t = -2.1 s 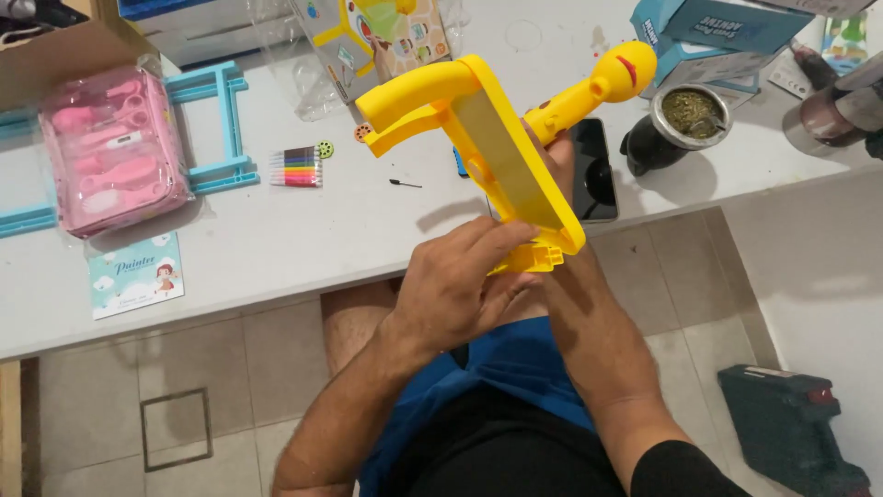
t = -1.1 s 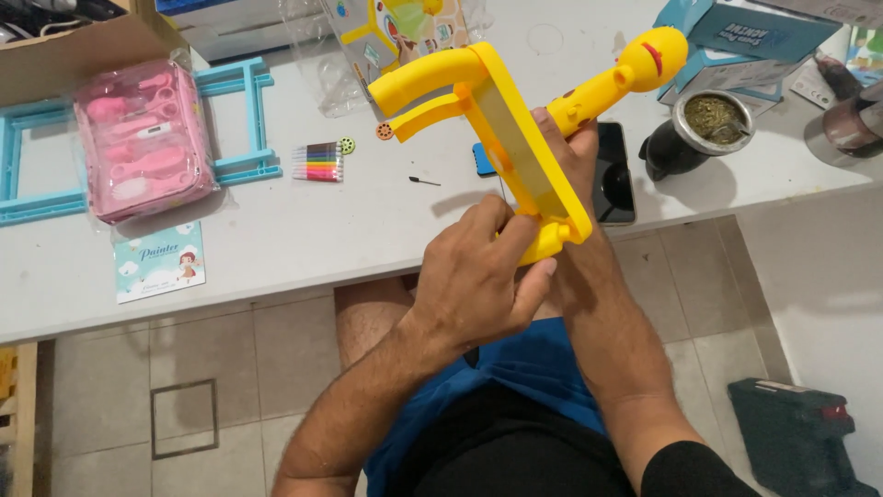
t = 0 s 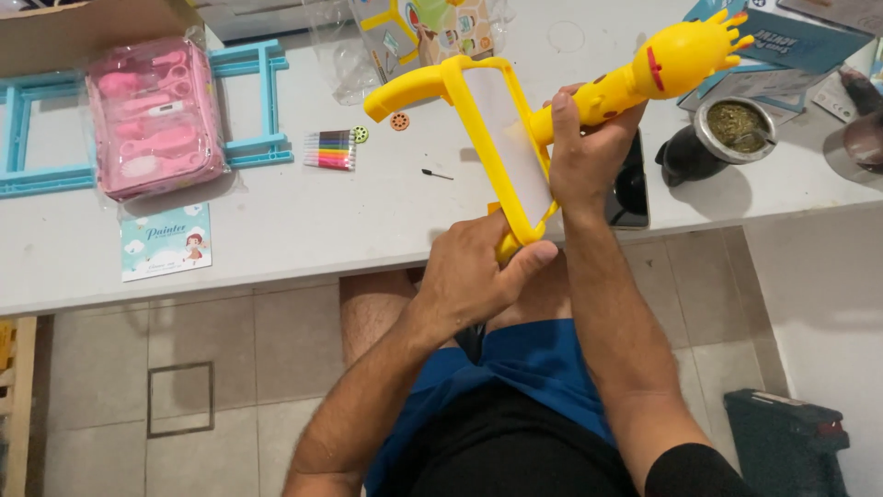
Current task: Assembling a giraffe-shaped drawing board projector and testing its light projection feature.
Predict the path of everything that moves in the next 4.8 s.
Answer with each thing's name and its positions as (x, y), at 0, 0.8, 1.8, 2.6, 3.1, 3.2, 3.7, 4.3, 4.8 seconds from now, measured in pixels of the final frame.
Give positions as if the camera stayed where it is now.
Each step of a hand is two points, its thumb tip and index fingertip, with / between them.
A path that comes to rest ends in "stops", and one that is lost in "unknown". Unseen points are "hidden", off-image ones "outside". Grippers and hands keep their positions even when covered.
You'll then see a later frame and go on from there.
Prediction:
yellow giraffe projector drawing board: (524, 138) (492, 130) (469, 140) (512, 143) stops
yellow plastic leg: (508, 248) hidden (400, 257) (407, 189) hidden hidden hidden hidden (362, 208)
left hand: (548, 244)/(518, 246) (470, 227)/(452, 258) (390, 196)/(410, 235) (424, 190)/(412, 158) (413, 175)/(409, 152) (408, 174)/(404, 161) (420, 174)/(410, 156) (484, 277)/(478, 140) (523, 310)/(513, 186)
right hand: (563, 94)/(611, 75) (525, 98)/(559, 79) (502, 185)/(546, 95) (529, 145)/(577, 81) (518, 149)/(562, 79) (515, 153)/(561, 81) (519, 153)/(567, 78) (508, 150)/(550, 75) (499, 159)/(544, 82)

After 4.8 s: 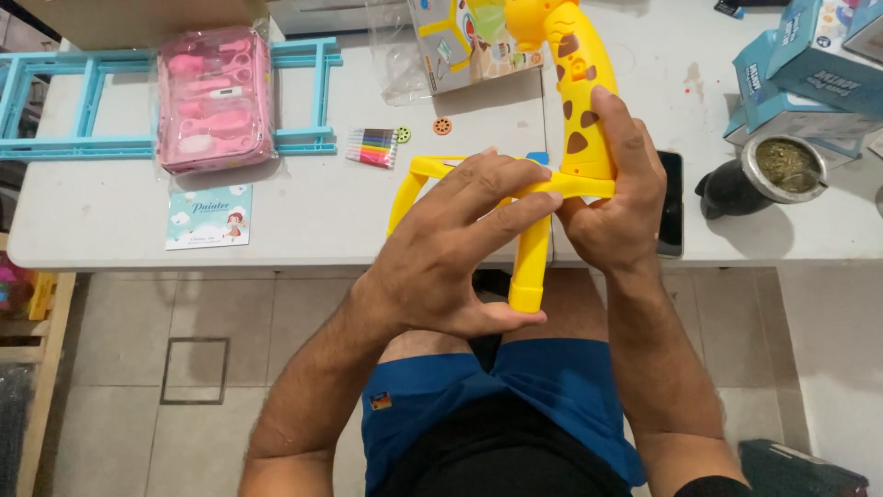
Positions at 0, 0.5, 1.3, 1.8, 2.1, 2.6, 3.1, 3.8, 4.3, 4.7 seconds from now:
yellow giraffe projector drawing board: (559, 163) (564, 210) (286, 208) (386, 215) (415, 207) (453, 137) (473, 136) stops
yellow plastic leg: (403, 204) (453, 346) hidden hidden hidden (393, 211) (414, 210) stops
left hand: (551, 321)/(556, 198) (378, 187)/(412, 162) (291, 238)/(219, 216) (375, 245)/(318, 218) (406, 238)/(348, 214) (468, 181)/(420, 168) (492, 206)/(451, 159) (485, 211)/(454, 163) stops
right hand: (541, 171)/(596, 101) (568, 253)/(650, 147) (468, 183)/(460, 179) (466, 176)/(467, 176) (491, 151)/(494, 145) (578, 118)/(586, 107) (467, 104)/(477, 53) (472, 105)/(471, 61) (478, 105)/(476, 71) (467, 140)/outside

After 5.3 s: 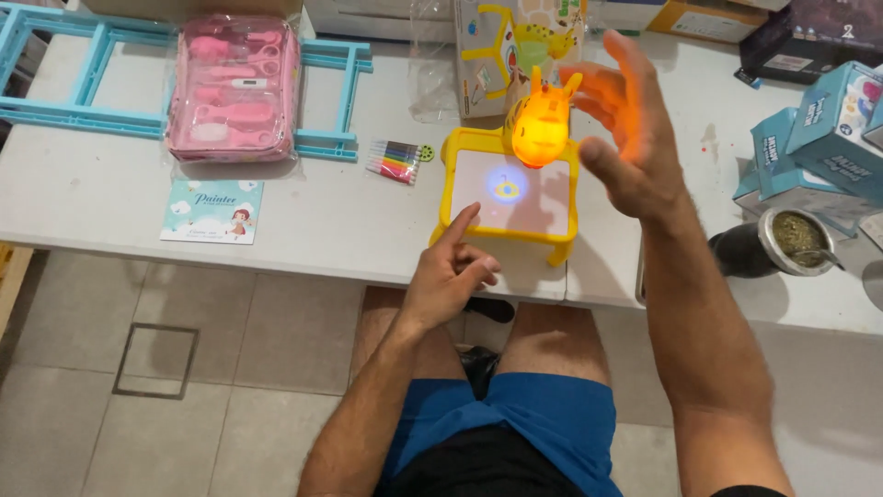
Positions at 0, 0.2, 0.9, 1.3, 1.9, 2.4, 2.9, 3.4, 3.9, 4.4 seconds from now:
yellow giraffe projector drawing board: (516, 173) (516, 173) (516, 173) (516, 173) (508, 171) (314, 226) (498, 195) (513, 173) (521, 166) (524, 175)
left hand: (494, 263)/(478, 204) (448, 232)/(447, 204) (271, 217)/(281, 162) (322, 298)/(367, 241) (469, 184)/(451, 165) (389, 231)/(379, 210) (458, 195)/(446, 180) (449, 173)/(451, 180) (476, 179)/(455, 136) (541, 175)/(573, 64)
right hand: (578, 150)/(608, 38) (611, 146)/(638, 62) (757, 293)/(789, 233) (700, 303)/(702, 312) (533, 230)/(560, 198) (413, 301)/(397, 256) (551, 258)/(560, 213) (556, 237)/(573, 200) (549, 237)/(576, 204) (547, 246)/(572, 207)

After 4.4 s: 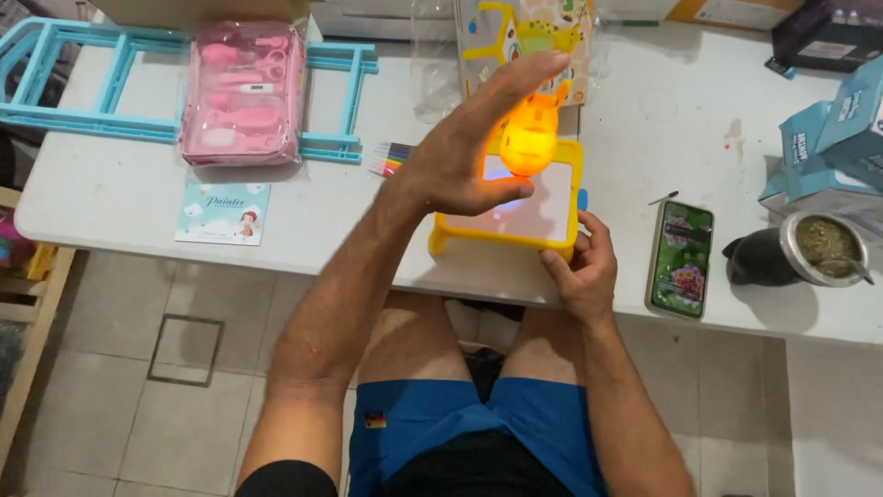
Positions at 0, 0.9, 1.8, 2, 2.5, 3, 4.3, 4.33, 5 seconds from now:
left hand: (529, 183)/(555, 70) (545, 182)/(548, 90) (541, 182)/(547, 92) (544, 179)/(547, 91) (535, 181)/(549, 91) (550, 181)/(547, 92) (550, 180)/(550, 91) (553, 180)/(550, 92) (545, 182)/(549, 91)

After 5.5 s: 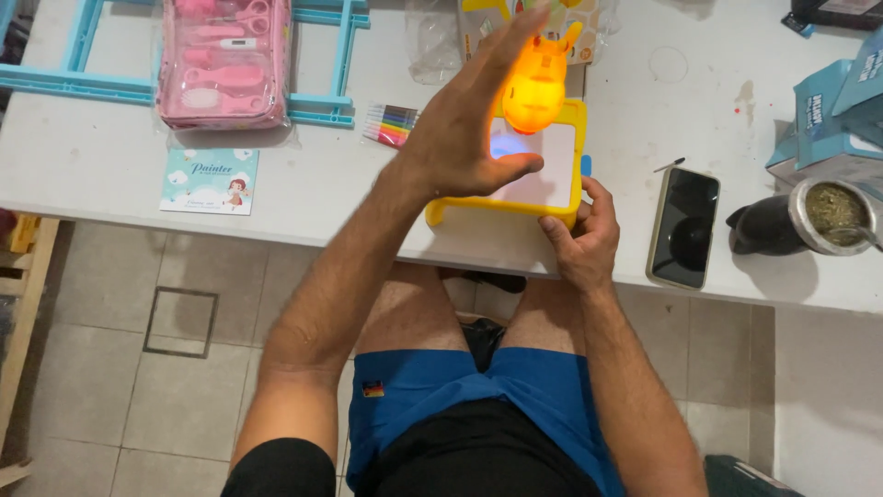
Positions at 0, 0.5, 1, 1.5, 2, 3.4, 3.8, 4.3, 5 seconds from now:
yellow giraffe projector drawing board: (521, 149) (526, 143) (521, 142) (521, 140) (519, 143) (512, 132) stops
green slide disc: hidden (423, 117) (423, 117) (423, 117) (423, 117) (423, 117) hidden hidden (510, 152)
left hand: (539, 159)/(534, 23) (510, 146)/(464, 94) (505, 136)/(454, 99) (504, 141)/(460, 92) (507, 146)/(448, 92) (386, 196)/(377, 174) (432, 130)/(429, 111) (423, 108)/(431, 85) (506, 147)/(484, 107)
right hand: (542, 219)/(577, 179) (612, 175)/(660, 139) (526, 81)/(550, 22) (522, 71)/(544, 16) (513, 72)/(541, 12) (591, 211)/(625, 182) (574, 230)/(602, 210) (568, 234)/(603, 212) (516, 165)/(529, 149)

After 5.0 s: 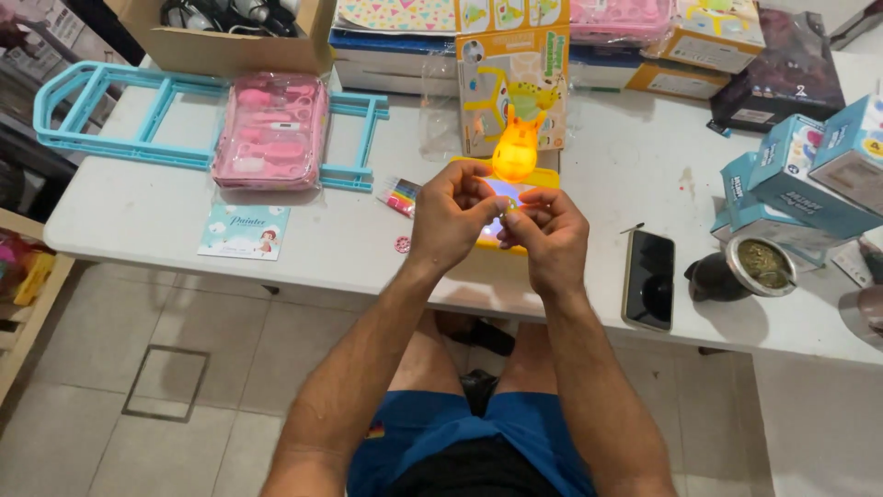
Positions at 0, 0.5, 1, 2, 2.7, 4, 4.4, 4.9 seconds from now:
yellow giraffe projector drawing board: (513, 186) (506, 193) (506, 193) (503, 201) (505, 200) stops
green slide disc: (506, 206) (512, 185) (509, 186) hidden hidden hidden hidden hidden
left hand: (505, 196)/(488, 168) (498, 205)/(524, 107) (499, 202)/(523, 107) (500, 190)/(524, 112) (512, 188)/(529, 114) (530, 192)/(526, 109) (481, 252)/(448, 199) (469, 242)/(456, 209)
right hand: (513, 213)/(522, 201) (519, 192)/(529, 188) (505, 197)/(519, 194) (512, 184)/(540, 170) (521, 179)/(542, 129) (515, 187)/(553, 120) (510, 187)/(534, 106) (511, 189)/(533, 118)

